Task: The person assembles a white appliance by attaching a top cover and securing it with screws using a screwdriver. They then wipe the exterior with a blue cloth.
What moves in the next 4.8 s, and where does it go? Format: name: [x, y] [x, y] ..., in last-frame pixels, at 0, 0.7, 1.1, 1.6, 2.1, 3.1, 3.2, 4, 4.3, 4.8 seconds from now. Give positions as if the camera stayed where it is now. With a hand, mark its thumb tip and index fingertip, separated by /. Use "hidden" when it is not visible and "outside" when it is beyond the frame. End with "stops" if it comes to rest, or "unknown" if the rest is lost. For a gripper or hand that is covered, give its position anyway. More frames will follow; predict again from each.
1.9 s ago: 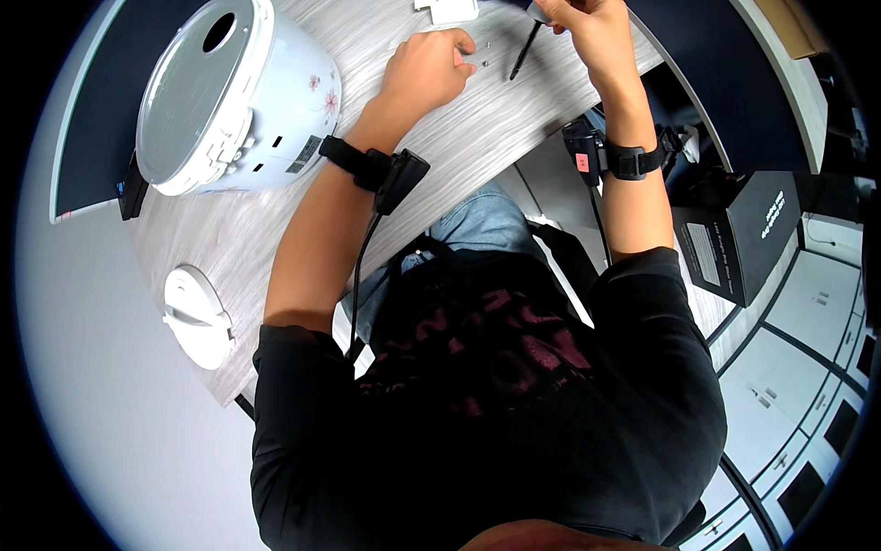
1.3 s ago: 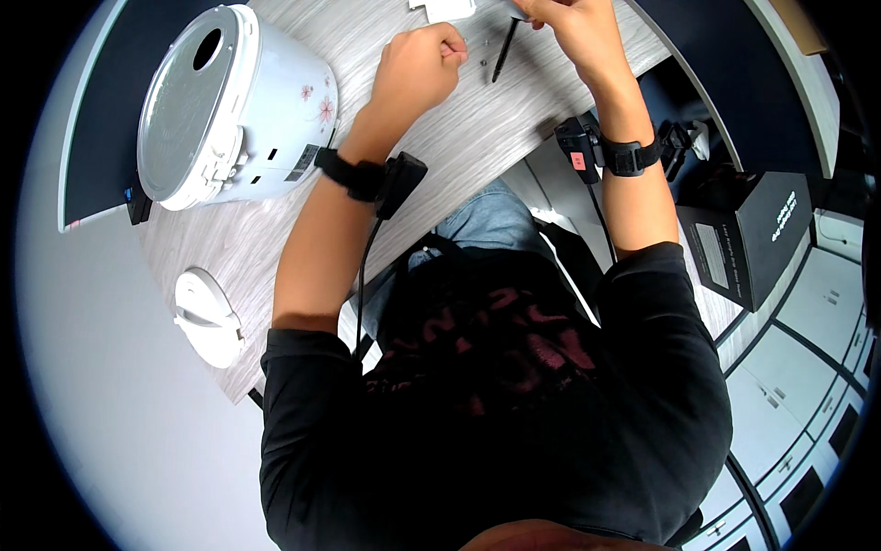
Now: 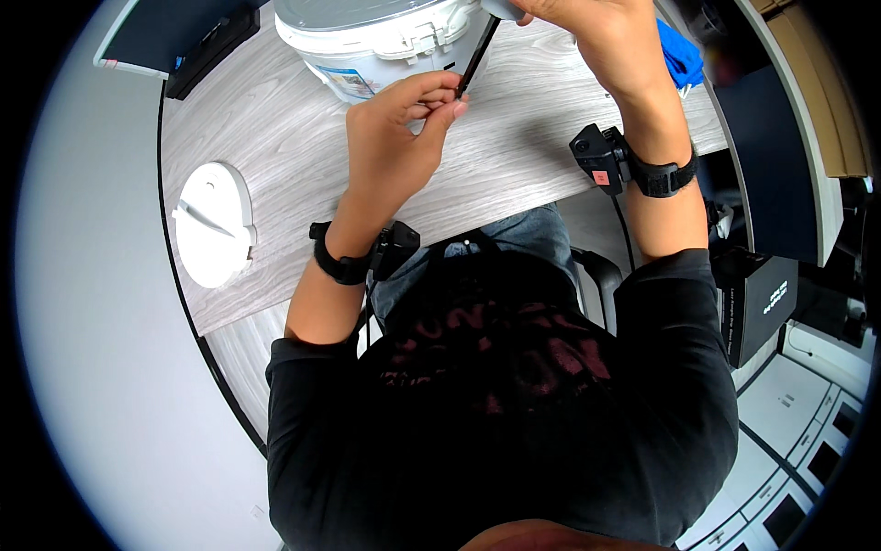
gray-handled screwdriver: [493, 25] [488, 17] outside outside outside outside outside outside outside outside
left hand: [452, 103]/[453, 77] [456, 101]/[454, 71] [410, 3]/outside [408, 3]/outside outside outside outside outside outside [321, 48]/outside

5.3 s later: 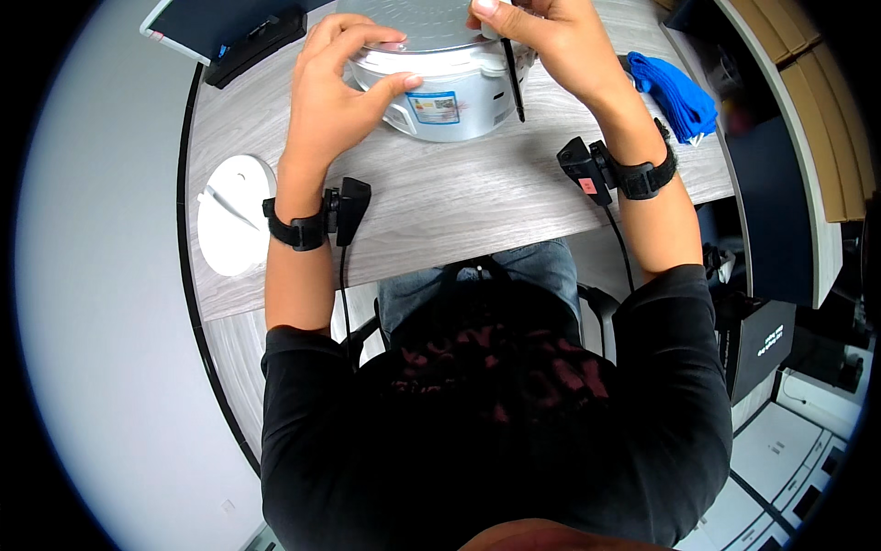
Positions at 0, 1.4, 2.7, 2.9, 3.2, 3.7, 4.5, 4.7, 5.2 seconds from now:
white rice cooker: [440, 69] [460, 62] stops
gray-handled screwdriver: [505, 41] [660, 123] [531, 76] [522, 74] [476, 30] [455, 5] outside stops
small metal screw: hidden hidden [489, 134] [488, 143] [466, 70] [453, 33] hidden hidden hidden
left hand: [411, 79]/[401, 41] [609, 139]/[610, 133] [485, 139]/[491, 115] [486, 146]/[494, 122] [467, 79]/[468, 40] [445, 38]/[443, 7] [452, 8]/[446, 0] [441, 10]/[441, 5] [449, 3]/outside
right hand: [469, 7]/[465, 6] [668, 97]/[665, 98] [534, 40]/[525, 34] [524, 38]/[507, 27] outside outside outside outside outside

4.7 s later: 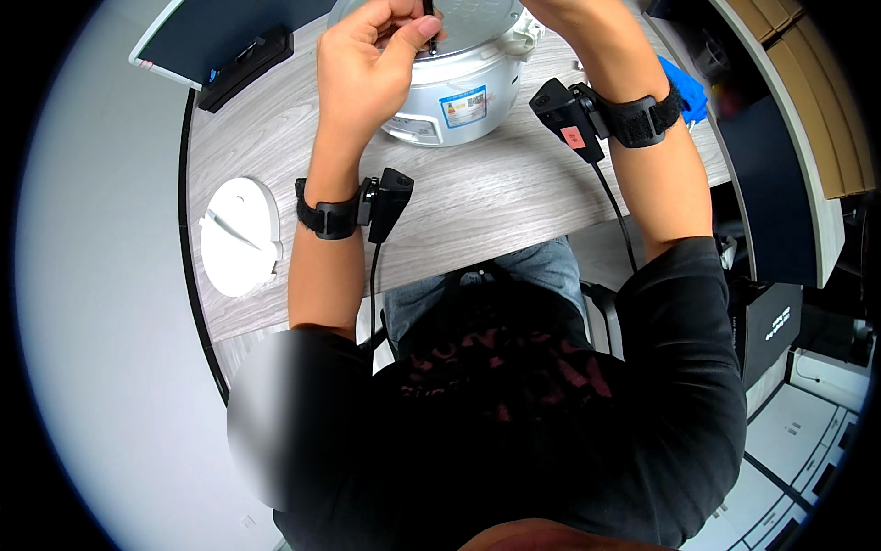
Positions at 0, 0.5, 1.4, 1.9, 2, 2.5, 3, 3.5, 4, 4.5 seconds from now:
gray-handled screwdriver: [428, 8] [433, 5] [429, 8] [429, 8] [428, 8] [434, 7] [435, 39] stops
left hand: [421, 21]/[421, 16] [429, 14]/[429, 10] [432, 26]/[427, 17] [425, 16]/[428, 10] [426, 18]/[431, 11] [424, 13]/[443, 17] [423, 13]/[429, 3] [430, 10]/[444, 12] [426, 14]/[445, 17] [438, 15]/[439, 17]

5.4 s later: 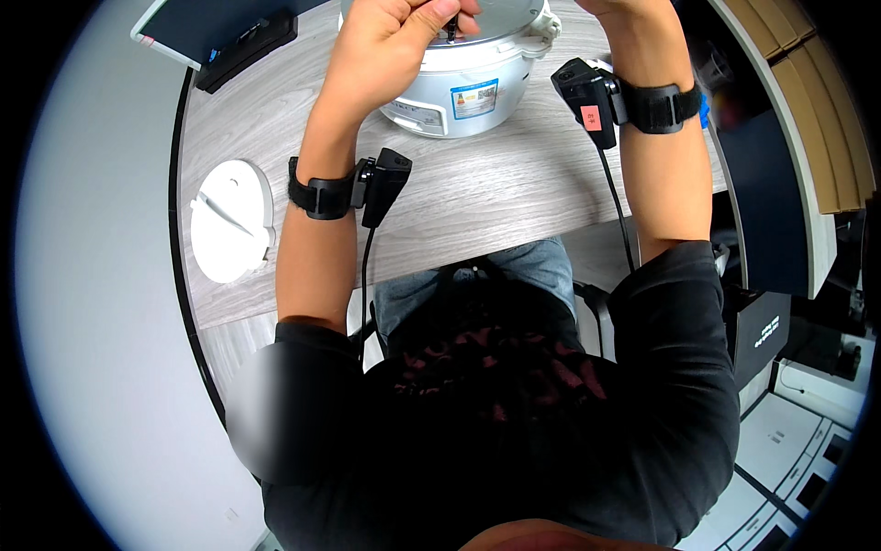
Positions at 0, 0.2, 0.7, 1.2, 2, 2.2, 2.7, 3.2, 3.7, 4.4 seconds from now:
white rice cooker: [453, 66] [453, 66] [453, 66] [453, 66] [438, 60] [438, 58] [450, 62] [430, 48] stops
gray-handled screwdriver: [452, 28] [449, 23] [450, 31] [448, 24] [506, 57] [519, 54] [548, 51] [656, 101] [654, 115] [604, 95]
left hand: [445, 3]/[462, 16] [443, 4]/[462, 12] [437, 11]/[452, 10] [439, 4]/[458, 17] [379, 67]/[374, 26] [409, 77]/[389, 39] [459, 73]/[434, 37] [594, 124]/[594, 109] [592, 110]/[592, 102] [541, 132]/[546, 124]
right hand: outside outside outside outside [484, 18]/[478, 5] [497, 18]/[493, 6] [537, 15]/[531, 8] [662, 77]/[662, 74] [656, 92]/[657, 92] [607, 63]/[606, 56]

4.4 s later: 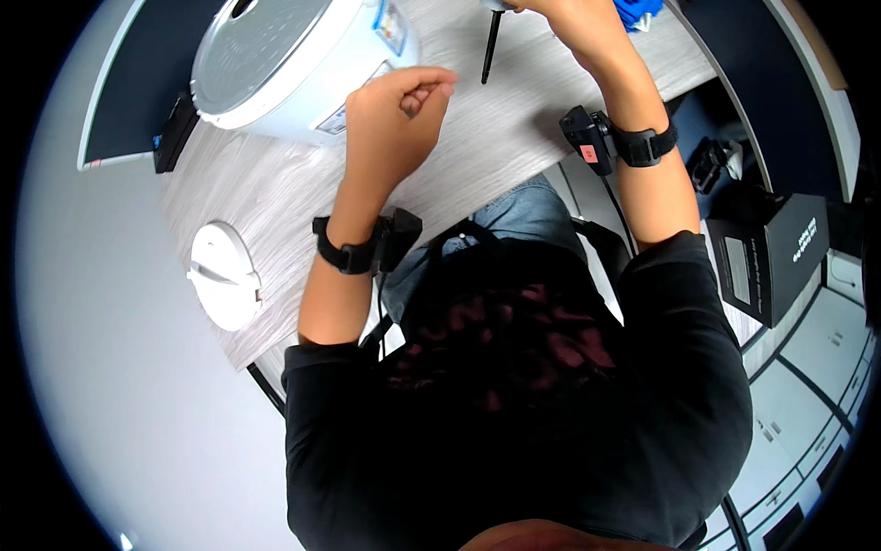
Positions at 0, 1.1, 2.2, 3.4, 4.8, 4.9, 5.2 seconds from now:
gray-handled screwdriver: [497, 17] [313, 112] [226, 47] [206, 51] stops
small metal screw: hidden [364, 157] [272, 66] hidden hidden hidden hidden
left hand: [446, 89]/[449, 76] [364, 158]/[355, 142] [272, 70]/[256, 53] [243, 57]/[248, 38] [239, 56]/[258, 36] [237, 52]/[249, 36] [244, 50]/[261, 42]
right hand: outside [278, 96]/[270, 58] [114, 34]/[140, 6] [130, 71]/[133, 29] [137, 60]/[130, 37] [129, 77]/[145, 34] [106, 66]/[121, 49]

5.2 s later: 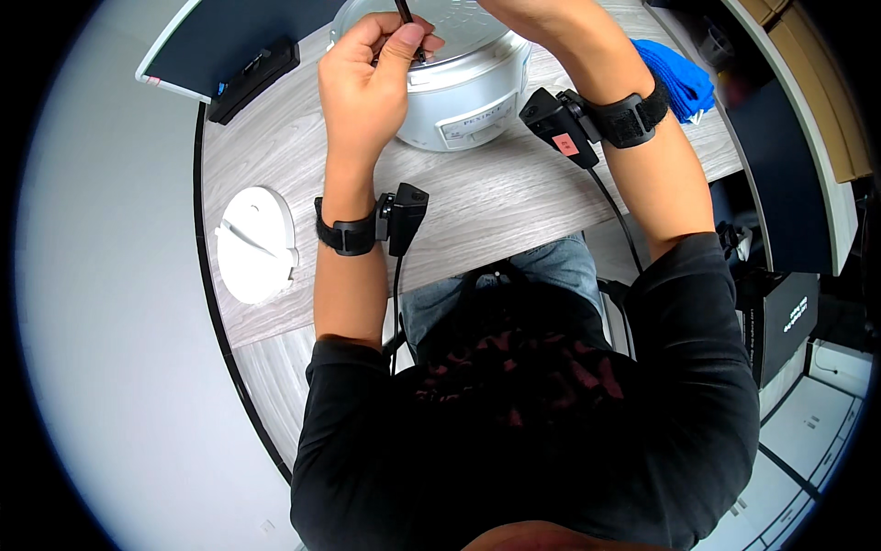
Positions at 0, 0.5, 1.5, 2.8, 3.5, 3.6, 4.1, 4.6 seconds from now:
white rice cooker: [445, 76] [445, 76] [446, 60] [403, 72] [414, 72] [417, 68] stops
gray-handled screwdriver: [402, 10] [402, 12] outside [539, 36] [508, 69] [519, 59] [519, 82] [514, 87]
left hand: [416, 27]/[425, 28] [411, 25]/[431, 32] [448, 47]/[438, 28] [323, 105]/[341, 89] [391, 85]/[380, 66] [383, 80]/[375, 63] [373, 64]/[369, 45] [374, 64]/[366, 44]
right hand: outside outside outside [520, 13]/outside [483, 53]/[466, 29] [501, 34]/[486, 22] [503, 68]/[520, 73] [499, 77]/[519, 81]

